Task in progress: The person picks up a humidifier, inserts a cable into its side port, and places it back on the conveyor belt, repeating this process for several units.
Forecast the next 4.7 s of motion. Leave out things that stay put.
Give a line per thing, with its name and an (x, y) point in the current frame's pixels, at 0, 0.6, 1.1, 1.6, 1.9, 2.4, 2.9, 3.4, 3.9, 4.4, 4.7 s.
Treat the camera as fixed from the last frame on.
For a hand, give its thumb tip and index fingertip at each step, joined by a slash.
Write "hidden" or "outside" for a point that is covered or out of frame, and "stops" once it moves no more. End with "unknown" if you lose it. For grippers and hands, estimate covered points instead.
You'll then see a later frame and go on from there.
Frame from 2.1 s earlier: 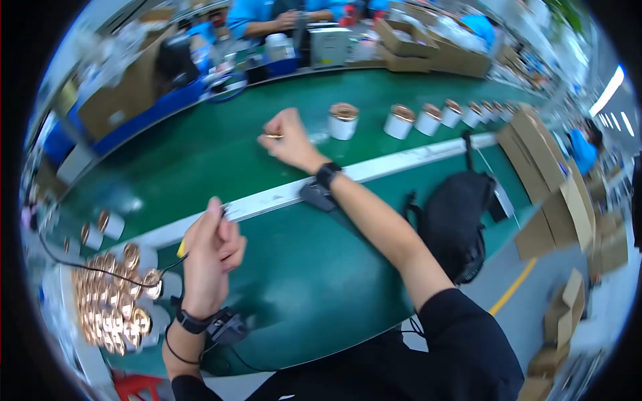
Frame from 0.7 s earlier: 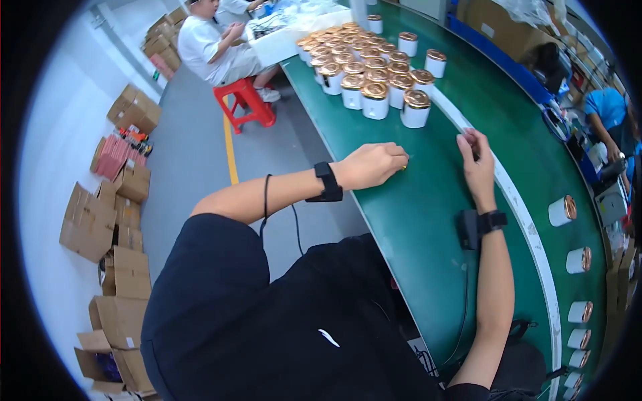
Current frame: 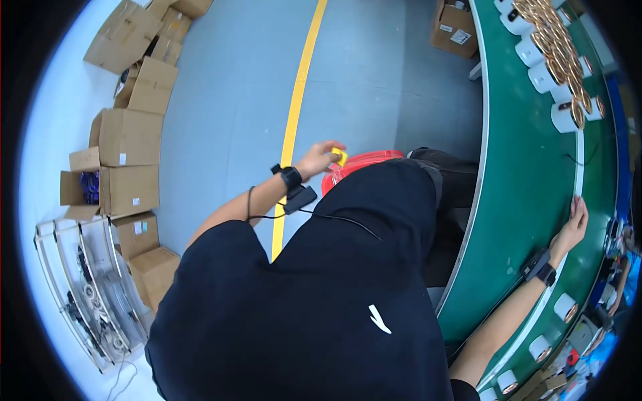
white humidifier with gold lid: (595, 108) (595, 108) (595, 108) (595, 108) (595, 108) (595, 108) (595, 108) (604, 150) (603, 168) (597, 181) (604, 192)
black charging cable: (582, 163) (582, 163) (582, 163) (582, 163) (582, 163) (582, 163) (582, 163) (582, 163) (582, 163) (582, 163) (610, 136)
left hand: (335, 156)/(342, 149) (376, 187)/(380, 179) (418, 208)/(420, 198) (404, 190)/(398, 181) (447, 205)/(446, 208) (425, 202)/(422, 201) (431, 200)/(426, 197) (397, 146)/(393, 157) (596, 76)/(592, 86) (600, 144)/(603, 129) (615, 171)/(612, 165)
right hand: (581, 205)/(580, 197) (598, 199)/(593, 195) (604, 203)/(600, 198) (605, 206)/(600, 202) (605, 208)/(601, 204) (601, 206)/(596, 202) (603, 200)/(598, 198) unknown

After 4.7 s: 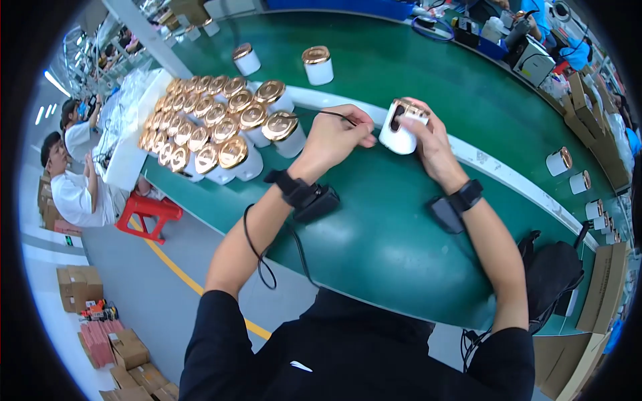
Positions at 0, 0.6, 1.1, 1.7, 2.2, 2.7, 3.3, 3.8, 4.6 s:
white humidifier with gold lid: (403, 126) (435, 103) (412, 124) (403, 133) (405, 136) (460, 113) (464, 132) stops
white humidifier with gold lid: (318, 65) (318, 65) (318, 65) (318, 65) (318, 65) (318, 65) (411, 105) (421, 110) (403, 129)
black charging cable: (329, 113) (355, 113) (356, 113) (349, 123) (351, 126) (325, 132) (324, 139) (336, 140) (329, 134)
left hand: (374, 128)/(366, 128) (407, 107)/(406, 113) (399, 126)/(391, 131) (392, 130)/(383, 136) (395, 132)/(390, 143) (360, 118)/(366, 143) (353, 115)/(358, 140) (371, 119)/(369, 147) (358, 115)/(362, 142)
right hand: (403, 117)/(401, 99) (428, 108)/(432, 87) (415, 126)/(427, 101) (404, 133)/(422, 109) (427, 122)/(413, 111) (466, 97)/(482, 96) (401, 86)/(384, 81) (394, 97)/(394, 74) (376, 107)/(389, 82)

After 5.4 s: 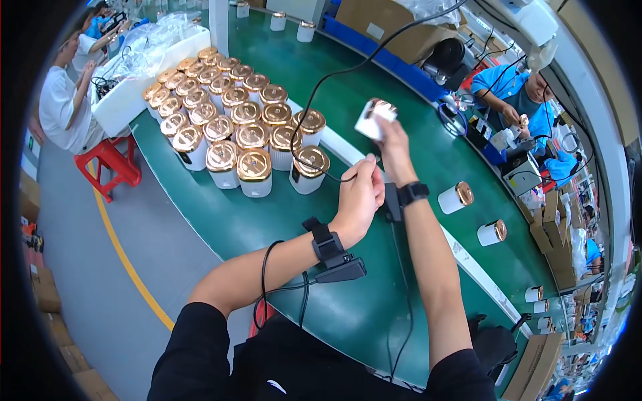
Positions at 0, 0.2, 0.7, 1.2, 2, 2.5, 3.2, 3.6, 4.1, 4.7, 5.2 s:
white humidifier with gold lid: (375, 118) (406, 155) (436, 182) (423, 186) (483, 225) stops
black charging cable: (331, 176) (336, 177) (380, 183) (373, 194) (410, 127) (436, 75) (365, 189) (366, 183) (377, 205) (364, 247) (413, 219)
left hand: (373, 156)/(375, 181) (380, 150)/(379, 180) (420, 177)/(407, 203) (413, 184)/(405, 211) (454, 183)/(456, 200) (437, 170)/(436, 189) (406, 193)/(406, 218) (412, 205)/(404, 227) (413, 243)/(405, 260) (412, 271)/(413, 278) (431, 249)/(427, 258)
right hand: (372, 124)/(378, 114) (421, 145)/(404, 126) (440, 176)/(442, 151) (427, 179)/(433, 161) (585, 238)/(570, 224) (544, 253)/(532, 245) (483, 185)/(481, 207) (440, 203)/(448, 225) (441, 230)/(446, 249) (455, 254)/(455, 270) (457, 217)/(458, 238)

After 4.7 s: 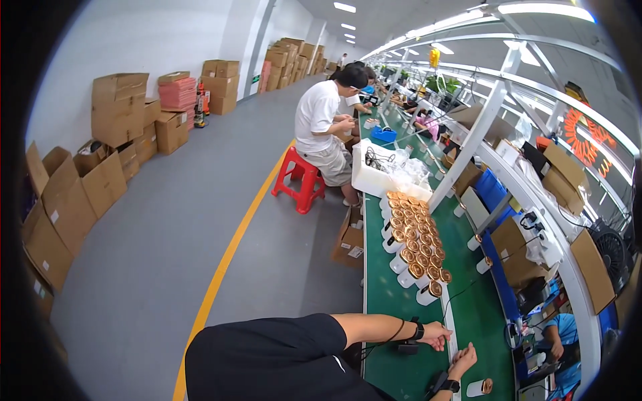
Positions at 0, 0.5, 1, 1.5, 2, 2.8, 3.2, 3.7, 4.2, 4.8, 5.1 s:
black charging cable: (446, 306) (468, 310) (481, 298) (483, 304) (480, 304) (467, 306) (477, 306) (489, 305) (501, 304) stops
left hand: (453, 331)/(448, 340) (466, 326)/(461, 333) (476, 323)/(476, 325) (480, 330)/(480, 332) (479, 326)/(478, 328) (470, 322)/(466, 332) (474, 316)/(469, 325) (482, 314)/(482, 320) (495, 330)/(494, 336) stops
right hand: (472, 343)/(466, 353) (483, 326)/(478, 337) (492, 314)/(487, 326) (492, 321)/(486, 332) (489, 320)/(484, 331) (474, 322)/(473, 331) (468, 322)/(469, 322) (479, 320)/(479, 317) (495, 337)/(494, 339) stops

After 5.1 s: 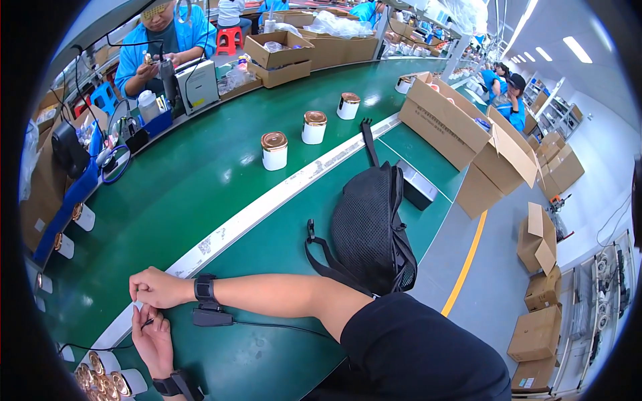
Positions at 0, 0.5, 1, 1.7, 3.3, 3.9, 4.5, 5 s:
black charging cable: (105, 348) (113, 357) (111, 357) (122, 364) (131, 374) (136, 374) (143, 379) (131, 375)
left hand: (135, 308)/(144, 304) (140, 315)/(144, 303) (138, 315)/(141, 302) (122, 320)/(132, 303) (154, 387)/(147, 376) (160, 397)/(151, 387) (164, 398)/(161, 394) (136, 364)/(137, 356)
right hand: (142, 295)/(141, 299) (146, 299)/(144, 300) (142, 304)/(142, 302) (151, 333)/(150, 321) (135, 352)/(140, 355) (139, 357)/(143, 358) (150, 366)/(150, 364) (135, 340)/(138, 340)

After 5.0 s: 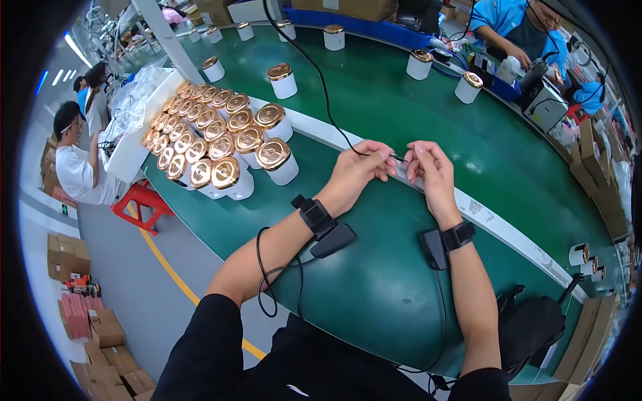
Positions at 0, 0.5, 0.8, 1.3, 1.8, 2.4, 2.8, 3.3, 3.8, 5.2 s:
white humidifier with gold lid: (468, 87) (468, 87) (475, 84) (427, 152) (412, 168) (401, 169) (399, 173) (401, 173) (464, 167) (464, 167)
white humidifier with gold lid: (282, 80) (282, 80) (282, 80) (282, 80) (282, 80) (282, 80) (282, 80) (282, 80) (282, 80) (425, 180)
black charging cable: (351, 146) (339, 131) (345, 129) (341, 152) (348, 162) (347, 163) (347, 167) (354, 160) (327, 158) (355, 183)
left hand: (387, 153)/(392, 152) (386, 141)/(395, 142) (388, 145)/(390, 148) (388, 157)/(390, 158) (393, 170)/(391, 170) (391, 169)/(389, 172) (389, 172)/(388, 175) (390, 167)/(386, 186) (371, 149)/(369, 165) (402, 178)/(389, 198)
right hand: (415, 147)/(411, 149) (446, 116)/(442, 118) (477, 86)/(488, 90) (454, 139)/(433, 133) (423, 158)/(427, 143) (408, 160)/(422, 144) (410, 161)/(418, 148) (414, 157)/(415, 147) (493, 147)/(508, 147) (416, 160)/(419, 148)

